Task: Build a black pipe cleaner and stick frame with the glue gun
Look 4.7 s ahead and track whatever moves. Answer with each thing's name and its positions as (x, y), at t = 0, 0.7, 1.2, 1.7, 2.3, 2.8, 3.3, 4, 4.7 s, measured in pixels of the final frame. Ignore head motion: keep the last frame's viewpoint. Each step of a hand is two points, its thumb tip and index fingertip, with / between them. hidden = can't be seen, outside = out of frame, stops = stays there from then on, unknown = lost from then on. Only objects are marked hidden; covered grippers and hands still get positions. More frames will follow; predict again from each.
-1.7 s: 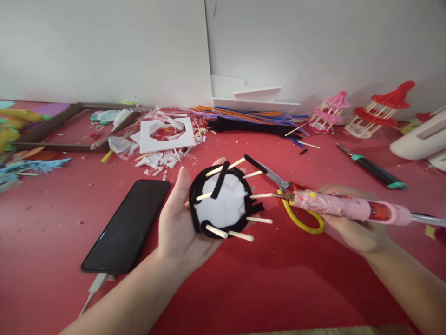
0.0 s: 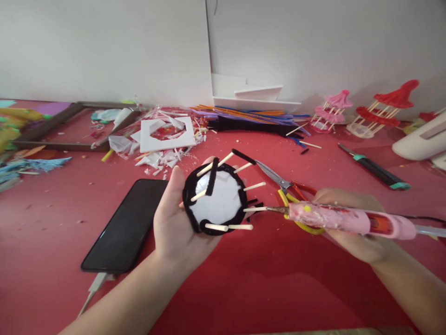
round black pipe cleaner and stick frame: (215, 198) (215, 198) (215, 198) (214, 197) (212, 196) (204, 189) (205, 190) (208, 199) (211, 203)
pink glue gun: hidden hidden hidden (336, 219) (337, 189) (342, 186) stops
short black pipe cleaner piece: hidden hidden hidden hidden hidden (249, 201) (248, 200) (334, 128) (292, 193)
left hand: (181, 166)/(213, 162) (182, 169)/(213, 160) (183, 168)/(211, 161) (181, 170)/(213, 165) (182, 167)/(209, 165) (174, 169)/(206, 159) (174, 165)/(206, 158) (173, 170)/(205, 154) (184, 175)/(208, 153)

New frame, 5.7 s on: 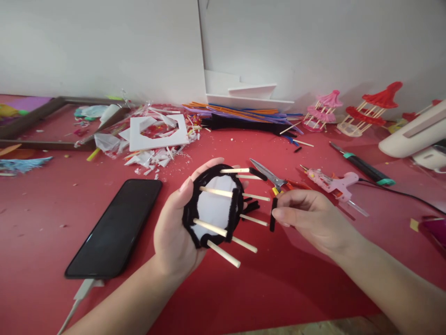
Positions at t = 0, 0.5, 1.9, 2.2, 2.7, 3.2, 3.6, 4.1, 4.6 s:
round black pipe cleaner and stick frame: (213, 206) (214, 207) (216, 208) (214, 207) (213, 207) (213, 207) (211, 204) (227, 213) (217, 202)
short black pipe cleaner piece: (273, 214) (271, 215) (270, 216) (269, 214) (269, 214) (270, 215) (258, 191) (281, 196) (249, 164)
left hand: (194, 175)/(218, 159) (198, 176)/(219, 159) (198, 181)/(223, 164) (196, 179)/(220, 162) (194, 177)/(216, 158) (196, 179)/(215, 156) (192, 178)/(210, 172) (204, 176)/(230, 165) (189, 167)/(221, 170)
right hand: (270, 214)/(274, 217) (268, 215)/(273, 219) (266, 216)/(273, 220) (266, 214)/(272, 219) (264, 215)/(271, 222) (266, 214)/(272, 222) (260, 219)/(257, 209) (260, 206)/(265, 203) (338, 174)/(326, 164)

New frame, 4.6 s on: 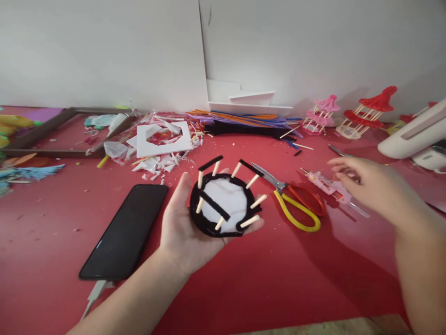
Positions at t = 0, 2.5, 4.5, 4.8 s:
round black pipe cleaner and stick frame: (222, 205) (212, 199) (210, 198) (209, 196)
short black pipe cleaner piece: (252, 168) (235, 159) (228, 158) (226, 157)
left hand: (195, 172)/(225, 174) (185, 177)/(206, 166) (183, 178)/(196, 172) unknown

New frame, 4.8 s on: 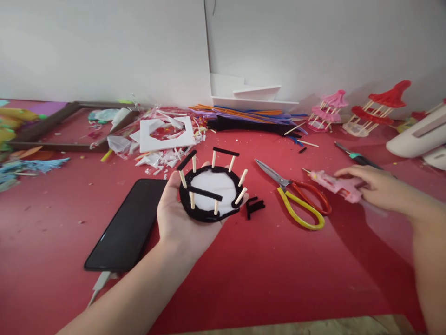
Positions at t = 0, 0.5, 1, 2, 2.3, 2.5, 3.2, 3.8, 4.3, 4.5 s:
short black pipe cleaner piece: (229, 151) (225, 149) (227, 151) (246, 158) (242, 156) (241, 154) (238, 153) (237, 152) (249, 159) (251, 160)
short black pipe cleaner piece: (253, 199) (253, 199) (268, 161) (271, 202) (277, 198) (282, 197) (293, 190) (289, 188) (276, 202) (275, 203)
right hand: (351, 187)/(337, 177) (263, 192)/(260, 195) (271, 168)/(269, 166) (269, 202)/(276, 211) (274, 198)/(286, 209) (278, 197)/(286, 203) (288, 193)/(298, 196) (285, 188)/(291, 197) (274, 204)/(286, 215) (273, 203)/(287, 217)

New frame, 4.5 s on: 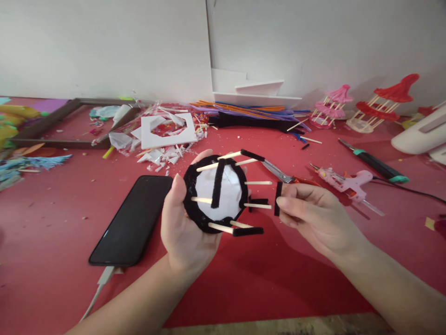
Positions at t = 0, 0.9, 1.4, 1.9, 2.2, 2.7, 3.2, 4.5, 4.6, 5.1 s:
pink glue gun: (345, 181) (345, 181) (345, 181) (345, 181) (345, 181) (345, 181) (345, 181) (381, 146) (382, 145) (365, 146)
short black pipe cleaner piece: (253, 155) (257, 158) (259, 160) (259, 159) (249, 153) (253, 154) (253, 155) (231, 149) stops
short black pipe cleaner piece: (278, 199) (276, 200) (275, 202) (276, 201) (270, 197) (275, 200) (274, 201) (250, 184) stops
left hand: (179, 167)/(208, 154) (185, 166)/(212, 153) (187, 165)/(208, 146) (185, 168)/(208, 150) (178, 169)/(208, 151) (179, 167)/(209, 155) (180, 169)/(209, 157) (186, 164)/(203, 158) (185, 164)/(201, 158) (189, 169)/(205, 159)
right hand: (276, 199)/(290, 213) (273, 202)/(288, 217) (272, 204)/(287, 219) (273, 202)/(287, 214) (279, 205)/(281, 182) (271, 222)/(276, 176) (270, 220)/(271, 179) (358, 159)/(368, 157) (355, 160)/(364, 156) (345, 164)/(353, 159)

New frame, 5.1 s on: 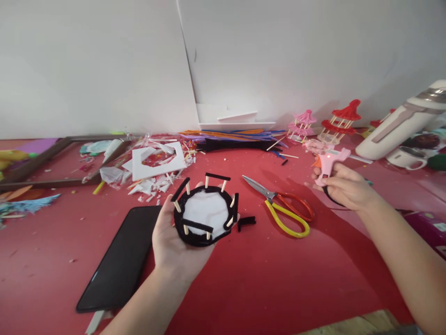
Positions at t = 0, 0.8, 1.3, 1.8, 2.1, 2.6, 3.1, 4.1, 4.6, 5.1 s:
round black pipe cleaner and stick frame: (205, 214) (218, 219) (202, 210) (207, 208) (208, 210) (230, 224) (258, 261) (251, 241) (251, 250) (251, 250)
pink glue gun: (330, 161) (313, 184) (316, 187) (316, 187) (316, 187) (316, 187) (316, 187) (316, 187) (316, 187) (314, 195)
short black pipe cleaner piece: (218, 176) (232, 181) (199, 171) (206, 172) (208, 173) (240, 187) (279, 234) (260, 209) (249, 215) (249, 215)
short black pipe cleaner piece: (236, 207) (254, 217) (220, 183) (228, 188) (232, 192) (263, 214) (287, 281) (279, 242) (278, 235) (278, 235)
pair of short black pipe cleaner pieces: (247, 221) (247, 221) (247, 221) (244, 224) (245, 199) (250, 200) (255, 201) stops
left hand: (180, 199)/(195, 187) (196, 196)/(212, 188) (186, 200)/(194, 185) (181, 200)/(196, 183) (184, 199)/(200, 185) (213, 199)/(226, 193) (229, 237)/(241, 221) (256, 282)/(237, 196) (227, 217)/(234, 203) (238, 222)/(239, 215)
right hand: (318, 177)/(325, 172) (329, 181)/(320, 174) (279, 206)/(273, 200) (244, 230)/(237, 219) (251, 206)/(241, 207) (256, 213)/(252, 214) (269, 229)/(262, 232) (272, 238)/(264, 222) (278, 225)/(267, 214) unknown

